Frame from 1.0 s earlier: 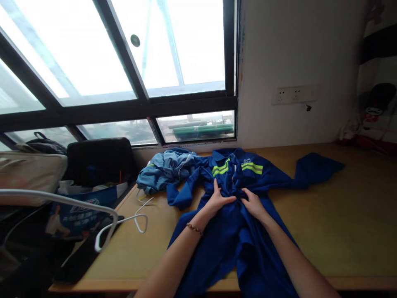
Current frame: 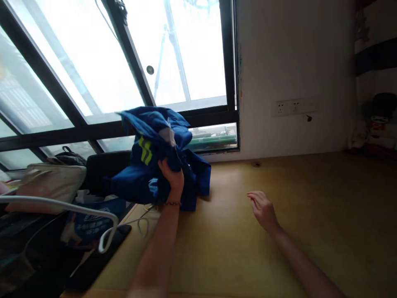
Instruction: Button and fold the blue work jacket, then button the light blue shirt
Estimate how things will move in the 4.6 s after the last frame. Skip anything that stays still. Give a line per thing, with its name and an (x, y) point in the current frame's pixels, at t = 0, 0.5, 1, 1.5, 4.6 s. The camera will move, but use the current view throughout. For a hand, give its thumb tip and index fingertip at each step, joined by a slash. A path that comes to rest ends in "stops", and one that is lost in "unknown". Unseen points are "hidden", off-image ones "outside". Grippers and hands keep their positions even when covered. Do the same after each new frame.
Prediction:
blue work jacket with reflective stripes: (192, 193) (169, 190) (171, 189) (171, 189) (262, 202)
right hand: (253, 200)/(246, 197) (254, 206)/(249, 205) (254, 203)/(249, 202) (252, 204)/(247, 203) (294, 206)/(296, 199)

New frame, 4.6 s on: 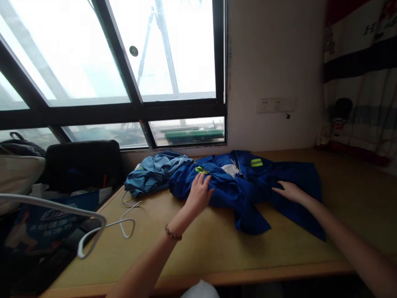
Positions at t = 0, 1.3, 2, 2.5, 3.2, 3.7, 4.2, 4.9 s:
blue work jacket with reflective stripes: (245, 186) (248, 201) (243, 219) (239, 233) (241, 222) (241, 224) (236, 224) (233, 220)
left hand: (212, 189)/(212, 177) (210, 192)/(213, 176) (181, 205)/(183, 200) (212, 210)/(202, 216) (229, 167)/(229, 164) (219, 175)/(218, 170) (235, 185)/(231, 178) (228, 186)/(224, 179)
right hand: (273, 189)/(275, 184) (245, 232)/(238, 210) (333, 233)/(323, 229) (265, 199)/(263, 195) (230, 196)/(232, 195) (247, 184)/(250, 179) (238, 187)/(242, 182) (227, 175)/(229, 173)

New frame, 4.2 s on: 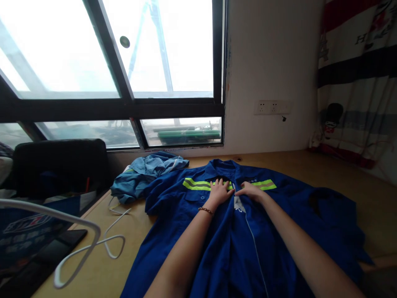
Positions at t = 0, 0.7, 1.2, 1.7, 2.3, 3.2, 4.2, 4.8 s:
left hand: (234, 189)/(230, 181) (227, 189)/(222, 181) (228, 188)/(222, 179) (225, 187)/(226, 180) (225, 188)/(228, 181) (228, 191)/(227, 188) (227, 187)/(225, 187) (228, 186)/(225, 188)
right hand: (238, 190)/(241, 185) (226, 178)/(228, 176) (239, 172)/(238, 171) (223, 180)/(221, 178) (228, 190)/(229, 187) (238, 185)/(233, 182) (229, 187)/(227, 185) (228, 191)/(227, 189)

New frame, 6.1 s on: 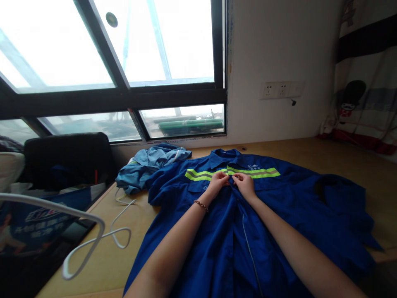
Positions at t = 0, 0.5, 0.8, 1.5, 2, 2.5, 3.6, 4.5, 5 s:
blue work jacket with reflective stripes: (236, 219) (236, 219) (236, 219) (233, 210) (236, 210) (233, 209) (233, 209) (233, 210) (234, 204)
left hand: (231, 177)/(227, 178) (233, 182)/(229, 177) (230, 179)/(228, 176) (226, 169)/(225, 167) (228, 193)/(231, 189) (232, 191)/(228, 192) (231, 187)/(229, 190) (229, 191)/(225, 184) (230, 186)/(229, 179)
right hand: (233, 177)/(232, 176) (234, 176)/(235, 182) (230, 184)/(233, 181) (231, 188)/(234, 188) (234, 189)/(237, 191) (235, 187)/(232, 187) (233, 189)/(232, 188) (232, 192)/(230, 185) (235, 184)/(235, 176)

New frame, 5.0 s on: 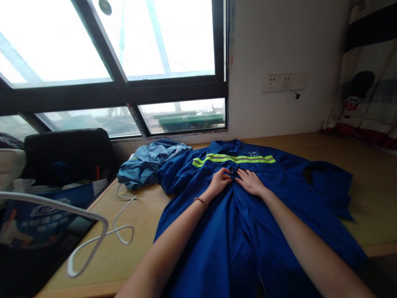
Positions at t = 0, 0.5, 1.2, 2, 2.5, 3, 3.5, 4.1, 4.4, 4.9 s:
blue work jacket with reflective stripes: (236, 199) (238, 191) (245, 197) stops
left hand: (232, 181)/(231, 174) (230, 168)/(230, 163) (239, 194)/(239, 190) (238, 187)/(234, 187) (238, 188)/(235, 187) (239, 189)/(236, 188) (239, 190)/(237, 190) (238, 187)/(233, 189) (236, 186)/(231, 187) (237, 188)/(231, 186)
right hand: (237, 180)/(237, 171) (241, 165)/(240, 169) (249, 184)/(246, 182) (244, 188)/(239, 186) (245, 187)/(240, 183) (243, 188)/(239, 185) (241, 189)/(240, 188) (239, 191)/(239, 188) stops

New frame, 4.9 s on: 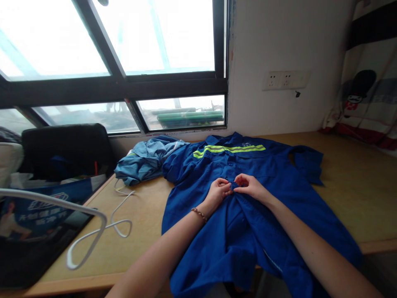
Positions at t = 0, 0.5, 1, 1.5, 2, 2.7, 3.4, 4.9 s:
blue work jacket with reflective stripes: (238, 196) (238, 196) (238, 196) (238, 196) (238, 197) (238, 197) (238, 195) (241, 187)
left hand: (233, 185)/(227, 183) (234, 186)/(227, 182) (234, 185)/(226, 183) (237, 191)/(230, 185) (234, 190)/(233, 192) (233, 191)/(231, 191) (235, 189)/(235, 192) (240, 202)/(233, 202)
right hand: (235, 190)/(235, 183) (235, 186)/(235, 184) (236, 185)/(235, 186) (235, 185)/(238, 190) (236, 185)/(239, 192) (236, 185)/(239, 191) (238, 179)/(241, 187) (248, 189)/(243, 188)

